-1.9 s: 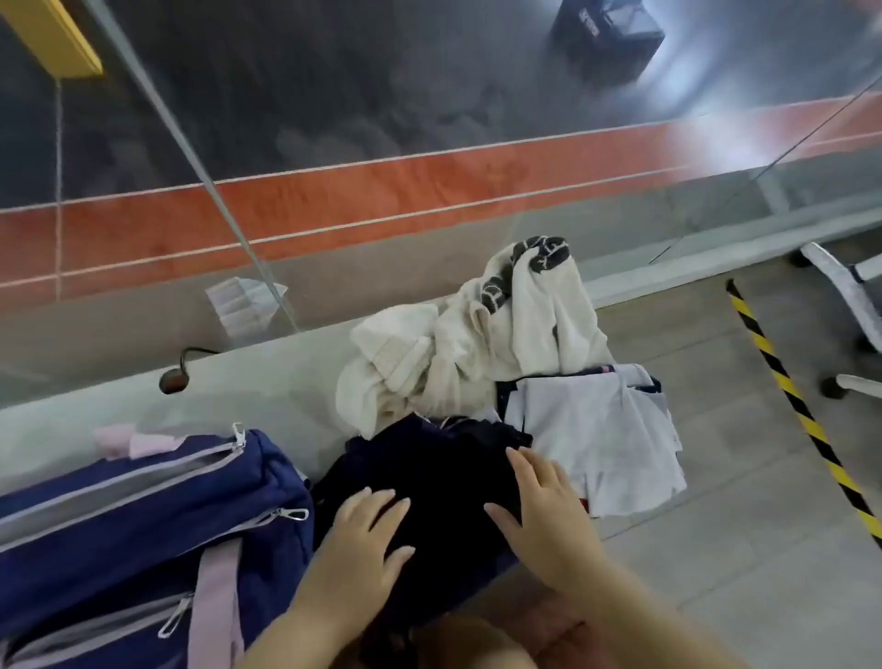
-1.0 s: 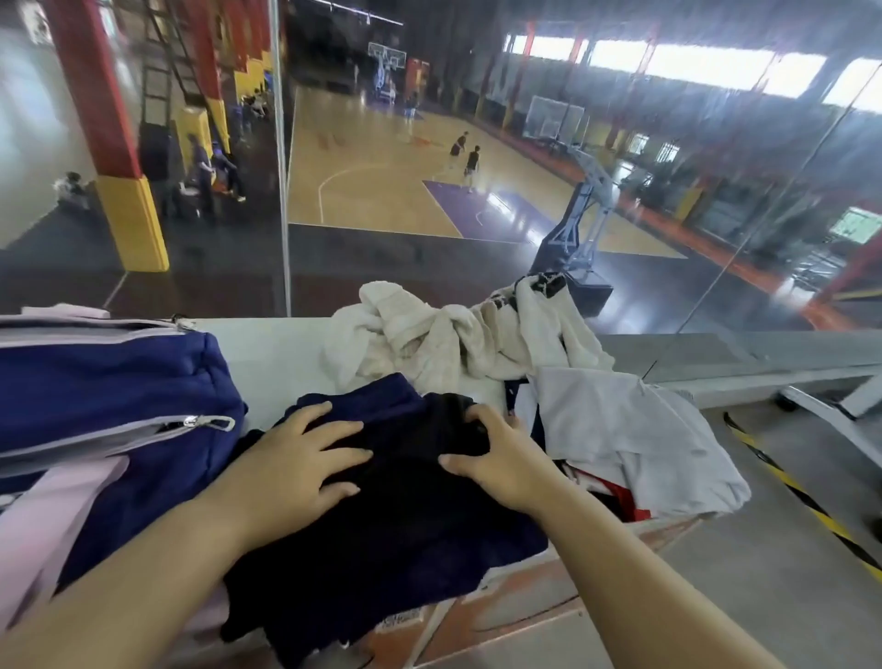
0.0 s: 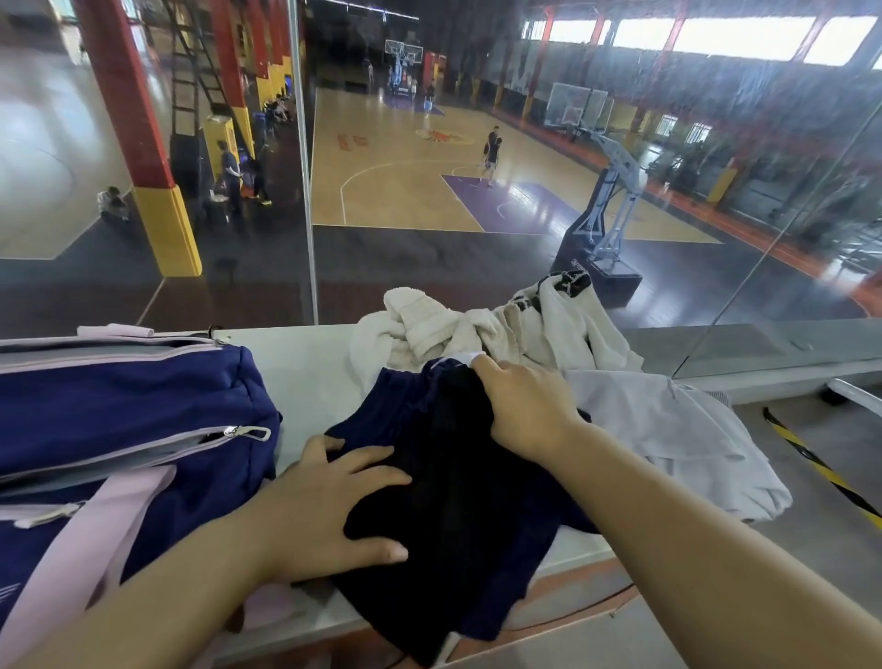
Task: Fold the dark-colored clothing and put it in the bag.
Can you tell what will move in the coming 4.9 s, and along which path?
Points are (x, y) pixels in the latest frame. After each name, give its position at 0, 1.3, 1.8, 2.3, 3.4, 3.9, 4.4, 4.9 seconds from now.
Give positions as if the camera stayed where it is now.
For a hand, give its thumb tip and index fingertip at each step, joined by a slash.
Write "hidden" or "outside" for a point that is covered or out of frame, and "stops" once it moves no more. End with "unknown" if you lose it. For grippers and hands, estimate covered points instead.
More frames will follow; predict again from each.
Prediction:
dark navy and black clothing: (448, 497) (439, 500) (458, 500) (416, 503) (172, 430) (201, 489) (162, 478) (150, 521)
navy duffel bag with pink straps: (124, 469) (124, 469) (124, 469) (124, 469) (37, 578) (101, 561) (95, 572) (127, 562)
left hand: (407, 555)/(416, 472) (409, 605)/(406, 492) (403, 525)/(434, 472) (328, 526)/(343, 474) (46, 553)/(84, 535) (71, 542)/(112, 477) (43, 571)/(81, 503) (17, 454)/(63, 431)
right hand: (493, 402)/(477, 367) (467, 536)/(468, 448) (465, 563)/(470, 435) (459, 507)/(451, 435) (244, 444)/(286, 362) (283, 533)/(261, 424) (227, 475)/(237, 415) (252, 552)/(201, 481)

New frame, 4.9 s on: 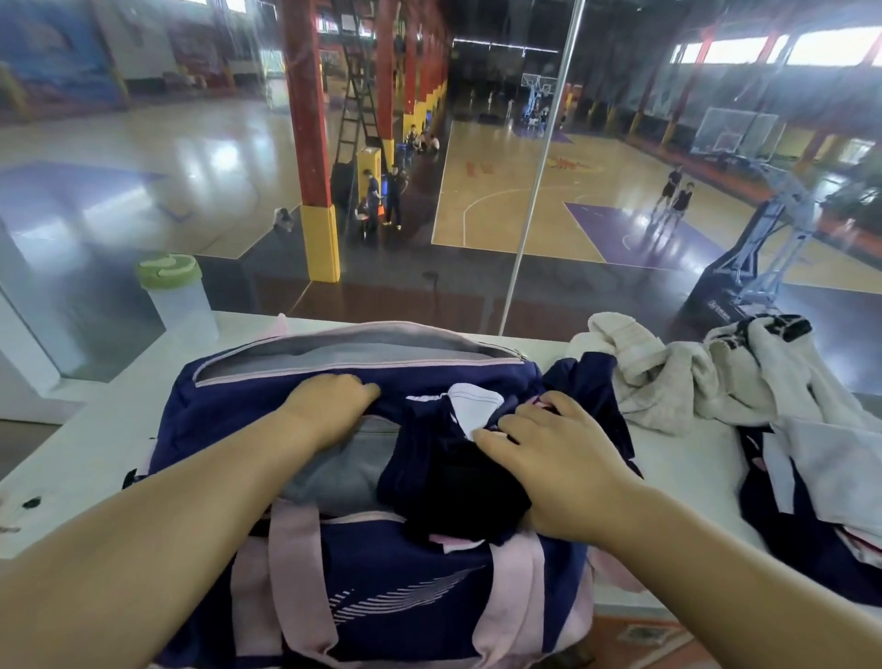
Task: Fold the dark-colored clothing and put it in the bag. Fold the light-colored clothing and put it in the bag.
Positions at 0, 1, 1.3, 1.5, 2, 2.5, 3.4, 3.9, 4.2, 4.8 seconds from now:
dark navy and black clothing: (469, 469) (320, 551) (357, 515) (395, 455) (395, 464) (401, 444) (450, 442) (587, 491) (587, 491) hidden
light gray and navy clothing: (820, 503) (820, 503) (820, 503) (820, 503) (820, 503) (820, 503) (820, 503) (820, 503) (820, 503) outside
navy duffel bag with pink straps: (379, 503) (365, 507) (360, 504) (363, 510) (386, 502) (392, 495) (393, 495) (375, 492) (511, 427) (511, 427)
left hand: (349, 401)/(367, 391) (396, 317)/(407, 320) (377, 280)/(386, 285) (378, 332)/(379, 322) (358, 557)/(333, 537) (377, 548)/(382, 550) (376, 459)/(390, 451) (473, 479)/(479, 467) (692, 509)/(682, 497) (779, 492)/(778, 493)
right hand: (530, 515)/(491, 448) (384, 508)/(310, 459) (415, 499)/(371, 434) (438, 458)/(414, 386) (451, 428)/(439, 353) (449, 416)/(446, 352) (490, 445)/(454, 412) (580, 445)/(551, 377) (799, 572)/(757, 479) (860, 511)/outside

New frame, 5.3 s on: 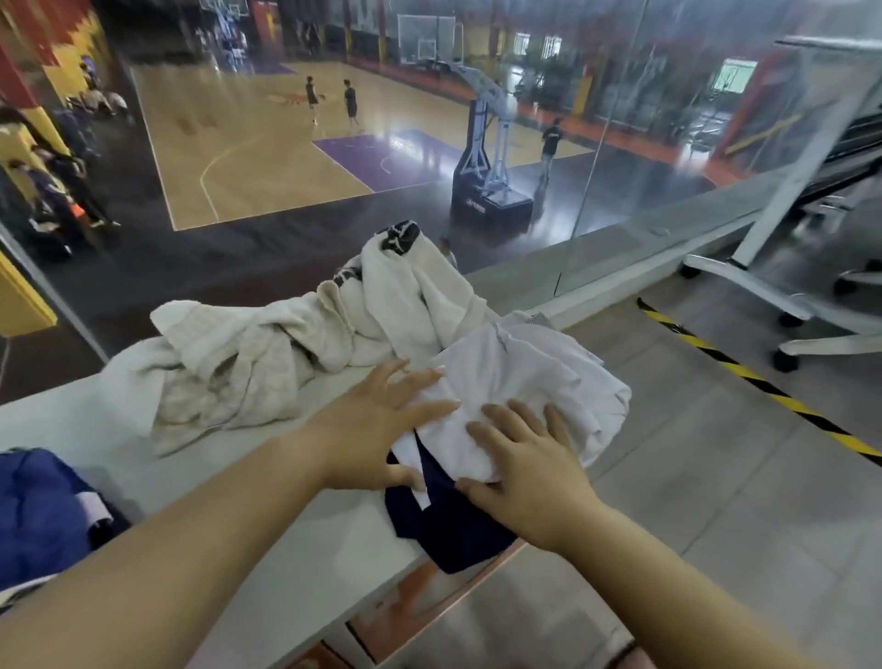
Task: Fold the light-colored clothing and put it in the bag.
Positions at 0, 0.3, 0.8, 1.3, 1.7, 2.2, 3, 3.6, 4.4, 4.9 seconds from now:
light gray and navy clothing: (510, 421) (521, 431) (517, 434) (479, 472) (429, 520) (427, 468) (439, 512) (381, 544) hidden hidden
navy duffel bag with pink straps: (41, 524) (41, 524) (41, 524) (41, 524) (41, 524) (41, 524) (41, 524) (41, 524) outside outside
left hand: (430, 482)/(460, 399) (460, 503)/(472, 426) (456, 570)/(473, 445) (453, 498)/(442, 497) (424, 505)/(388, 488) (420, 457)/(393, 439) (435, 561)/(431, 451) (234, 612)/(261, 500) outside unknown
right hand: (458, 480)/(464, 415) (456, 560)/(494, 420) (536, 513)/(518, 484) (514, 527)/(490, 430) (438, 481)/(475, 463) (426, 447)/(445, 370) (454, 561)/(425, 403) (414, 579)/(405, 461) unknown

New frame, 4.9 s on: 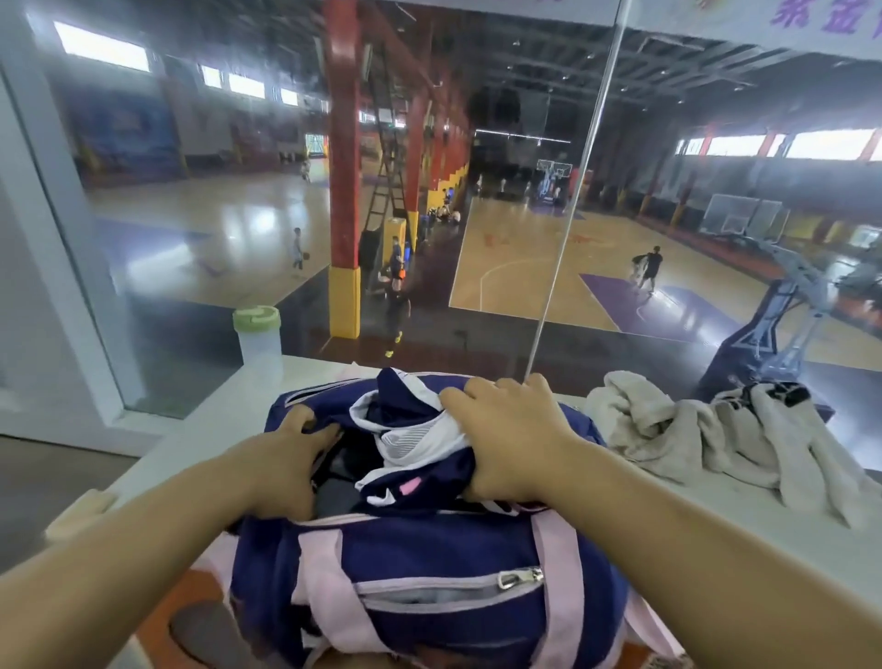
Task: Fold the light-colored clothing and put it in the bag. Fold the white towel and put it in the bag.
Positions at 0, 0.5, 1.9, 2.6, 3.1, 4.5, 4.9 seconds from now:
light gray and navy clothing: (413, 441) (423, 462) (371, 468) (437, 447) hidden hidden hidden
white towel: (655, 425) (655, 425) (655, 425) (655, 425) (663, 429) (777, 576) (754, 577)
navy duffel bag with pink straps: (427, 531) (429, 529) (425, 534) (418, 463) stops
left hand: (327, 505)/(342, 432) (312, 482)/(322, 444) (328, 444)/(341, 405) (684, 460)/(678, 452) (642, 414)/(652, 384) (764, 511)/(745, 469) (710, 506)/(696, 498)
right hand: (454, 482)/(451, 410) (472, 487)/(450, 437) (410, 486)/(389, 420) (770, 511)/(759, 470) (698, 401)/(698, 380) (852, 584)/(852, 541) (871, 613)/(881, 623)

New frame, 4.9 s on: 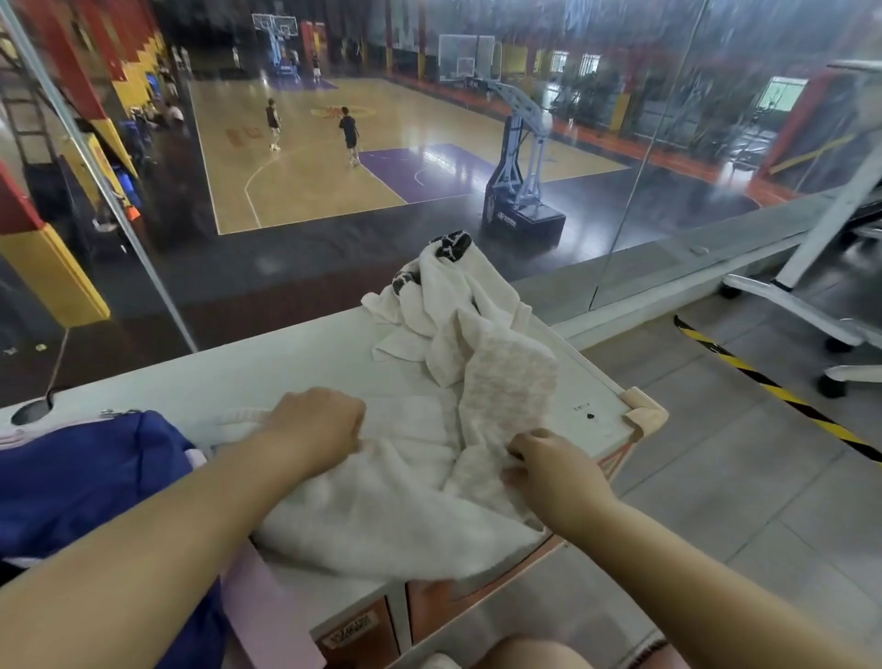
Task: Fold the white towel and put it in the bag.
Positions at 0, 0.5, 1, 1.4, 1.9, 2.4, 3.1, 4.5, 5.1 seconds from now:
white towel: (420, 476) (426, 449) (460, 459) (449, 451) (406, 423) (317, 332) (421, 376) (432, 399) (439, 505)
left hand: (365, 427)/(352, 424) (385, 392)/(367, 420) (444, 408)/(434, 400) (414, 370)/(424, 357) (296, 258)/(307, 257) (10, 83)/(42, 102) (156, 158)/(143, 135) (119, 85)/(128, 116) (173, 478)/(169, 496)
right hand: (504, 461)/(514, 463) (549, 376)/(549, 376) (585, 447)/(578, 437) (585, 417)/(579, 393) (578, 306)/(599, 338) (551, 156)/(553, 149) (647, 87)/(644, 87) (710, 89)/(692, 104) (685, 396)/(688, 412)

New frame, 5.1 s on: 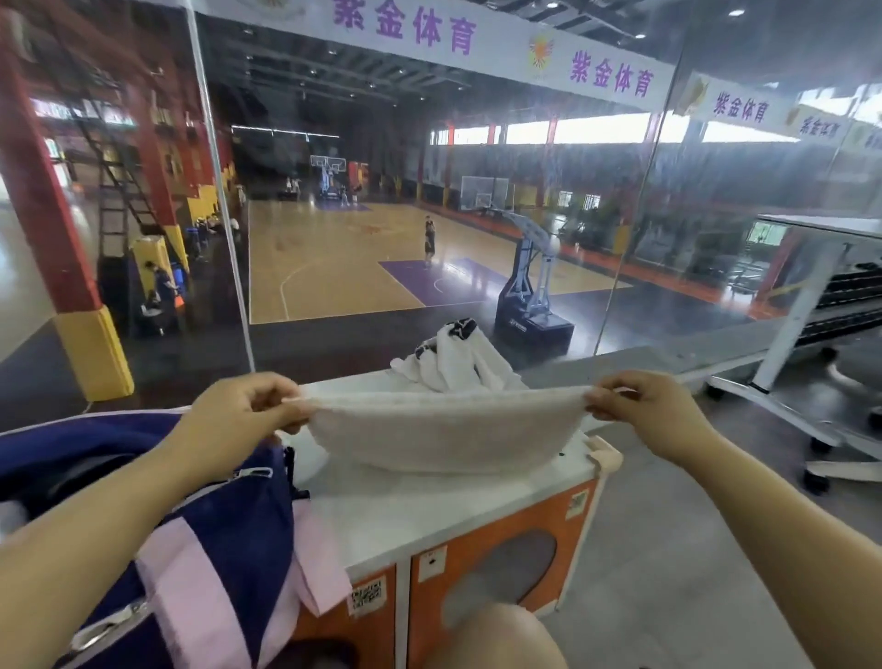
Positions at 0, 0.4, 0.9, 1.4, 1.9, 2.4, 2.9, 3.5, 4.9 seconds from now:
white towel: (444, 430) (446, 499) (450, 340) (460, 368) (450, 291) (448, 490) (442, 460) (445, 470) (427, 415)
left hand: (312, 404)/(309, 412) (323, 450)/(311, 463) (325, 226)/(312, 233) (326, 201)/(319, 205) (322, 251)/(322, 251) (336, 440)/(329, 458) (351, 389)/(344, 402) (392, 432)/(394, 408) (412, 328)/(412, 334)
right hand: (583, 392)/(586, 402) (581, 440)/(580, 449) (593, 246)/(595, 262) (601, 198)/(603, 210) (607, 261)/(609, 267) (576, 443)/(580, 451) (527, 390)/(535, 397) (516, 429)/(543, 432) (474, 342)/(485, 338)

